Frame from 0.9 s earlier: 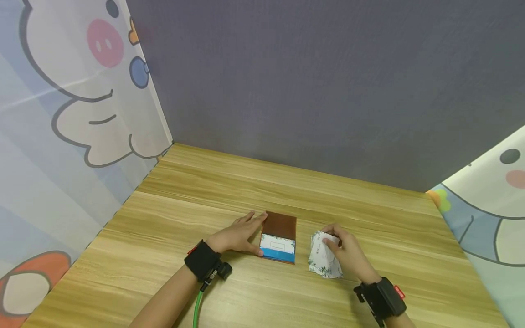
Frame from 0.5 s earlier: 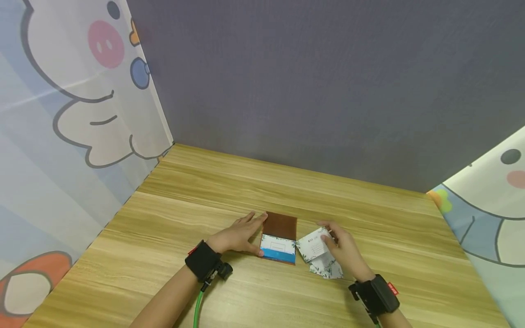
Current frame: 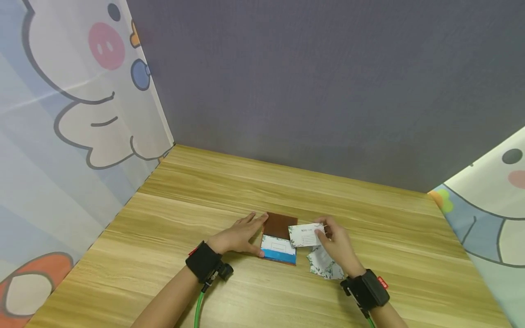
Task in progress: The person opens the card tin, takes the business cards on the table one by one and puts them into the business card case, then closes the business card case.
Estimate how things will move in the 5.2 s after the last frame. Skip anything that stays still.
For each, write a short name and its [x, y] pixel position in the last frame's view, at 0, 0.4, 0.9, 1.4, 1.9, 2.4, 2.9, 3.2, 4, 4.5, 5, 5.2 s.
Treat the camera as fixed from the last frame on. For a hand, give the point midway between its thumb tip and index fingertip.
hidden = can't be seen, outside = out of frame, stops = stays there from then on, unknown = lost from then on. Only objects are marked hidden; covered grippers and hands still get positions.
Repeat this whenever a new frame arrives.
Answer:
white business card with leaf pattern: [307, 235] [298, 233] [287, 232] [283, 233] [281, 236] [280, 238] [279, 241] [279, 243] stops
right hand: [318, 231] [308, 231] [297, 231] [293, 233] [291, 237] [291, 238] [289, 242] [289, 244] [287, 250] [288, 247] [303, 247] [311, 249]

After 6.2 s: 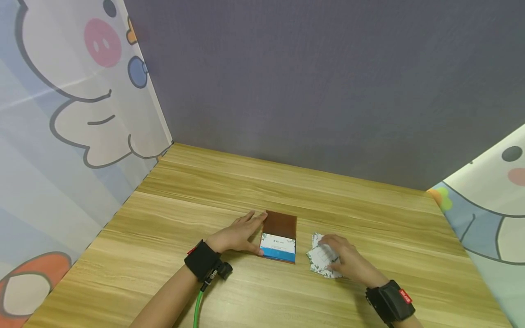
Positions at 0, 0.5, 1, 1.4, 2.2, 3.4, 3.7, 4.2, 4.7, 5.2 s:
white business card with leaf pattern: [323, 255] [323, 253] [323, 253] [322, 251] [314, 241] [283, 233] [280, 234] [279, 240] stops
right hand: [326, 261] [325, 260] [325, 259] [323, 256] [321, 238] [288, 229] [284, 231] [282, 235] [280, 240] [279, 244]

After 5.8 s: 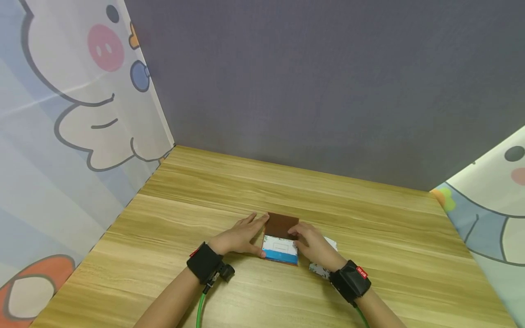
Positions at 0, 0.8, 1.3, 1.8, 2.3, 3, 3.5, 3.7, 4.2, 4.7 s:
white business card with leaf pattern: hidden [325, 256] [325, 255] [326, 252] [326, 251] [321, 241] [319, 231] [314, 229] [298, 229] [284, 233]
right hand: [291, 243] [323, 251] [325, 254] [325, 250] [325, 245] [331, 232] [331, 229] [326, 228] [309, 228] [295, 232]

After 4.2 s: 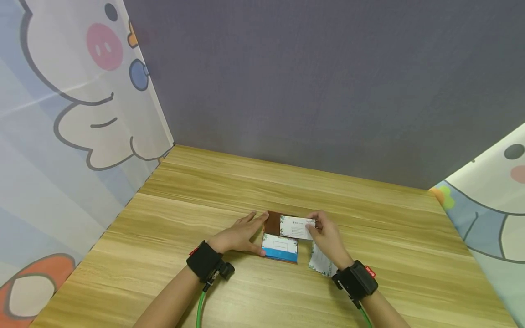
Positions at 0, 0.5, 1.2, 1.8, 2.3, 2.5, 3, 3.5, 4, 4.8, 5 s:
white business card with leaf pattern: [298, 228] [284, 231] [282, 234] [281, 241] stops
right hand: [308, 226] [294, 230] [293, 235] [291, 242] [289, 246] [290, 245] [297, 243] [315, 247] [322, 250] stops

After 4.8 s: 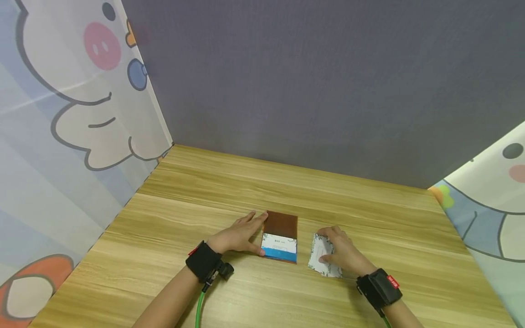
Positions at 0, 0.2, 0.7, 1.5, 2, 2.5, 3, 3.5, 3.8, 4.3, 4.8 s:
white business card with leaf pattern: [322, 254] [322, 254] [323, 254] [323, 254] [323, 249] [319, 240] [313, 232] [301, 231] [293, 232] [284, 233] [282, 235]
right hand: [320, 251] [321, 250] [320, 249] [321, 252] [323, 240] [327, 232] [321, 228] [309, 229] [300, 230] [292, 231] [288, 234]

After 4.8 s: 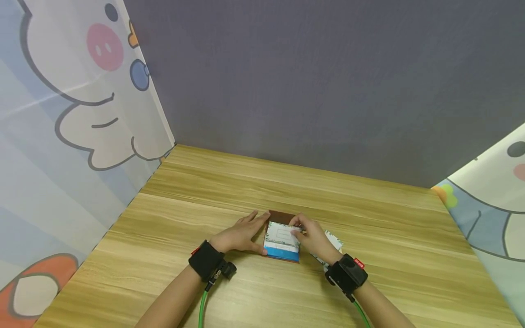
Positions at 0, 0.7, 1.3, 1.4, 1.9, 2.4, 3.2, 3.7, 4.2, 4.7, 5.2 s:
right hand: [291, 234] [290, 236] [289, 241] [289, 241] [288, 245] [292, 242] [325, 247] [330, 254] stops

